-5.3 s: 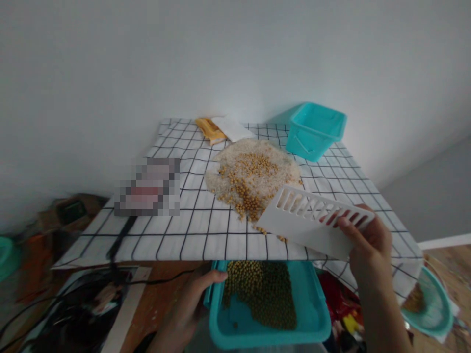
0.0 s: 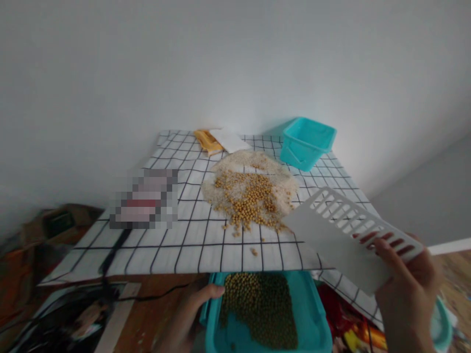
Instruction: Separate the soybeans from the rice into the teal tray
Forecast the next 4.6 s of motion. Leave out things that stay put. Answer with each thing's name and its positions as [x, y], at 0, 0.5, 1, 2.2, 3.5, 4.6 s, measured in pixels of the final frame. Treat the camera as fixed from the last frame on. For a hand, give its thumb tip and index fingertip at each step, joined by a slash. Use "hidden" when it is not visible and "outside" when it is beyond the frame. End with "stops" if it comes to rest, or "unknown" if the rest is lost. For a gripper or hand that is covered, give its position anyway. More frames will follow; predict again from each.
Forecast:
white slotted plastic scraper: [350, 238] [311, 239] [307, 233] [308, 227] [292, 227] [286, 224]
teal tray with beans: [266, 314] [259, 312] [257, 311] [258, 311] [258, 311] [252, 309]
pile of yellow soybeans: [251, 200] [249, 200] [248, 200] [249, 198] [242, 197] [240, 194]
left hand: [220, 288]/[221, 290] [215, 284]/[216, 281] [211, 278]/[214, 287] [211, 282]/[214, 283] [212, 283]/[215, 278] [209, 278]/[210, 283]
right hand: [374, 241]/[380, 244] [332, 232]/[335, 230] [327, 224]/[333, 223] [328, 220]/[332, 223] [312, 222]/[317, 224] [306, 217]/[312, 217]

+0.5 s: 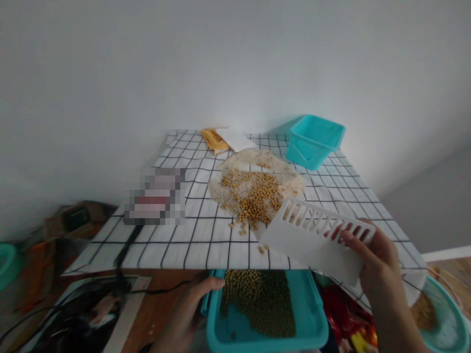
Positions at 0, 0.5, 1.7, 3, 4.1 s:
white slotted plastic scraper: [318, 238] [314, 233] [315, 226] [298, 226] [292, 223]
pile of yellow soybeans: [255, 198] [254, 199] [255, 197] [249, 195] [246, 193]
right hand: [340, 232]/[343, 230] [335, 223]/[341, 222] [336, 219]/[340, 222] [320, 222]/[324, 223] [313, 217]/[319, 216]

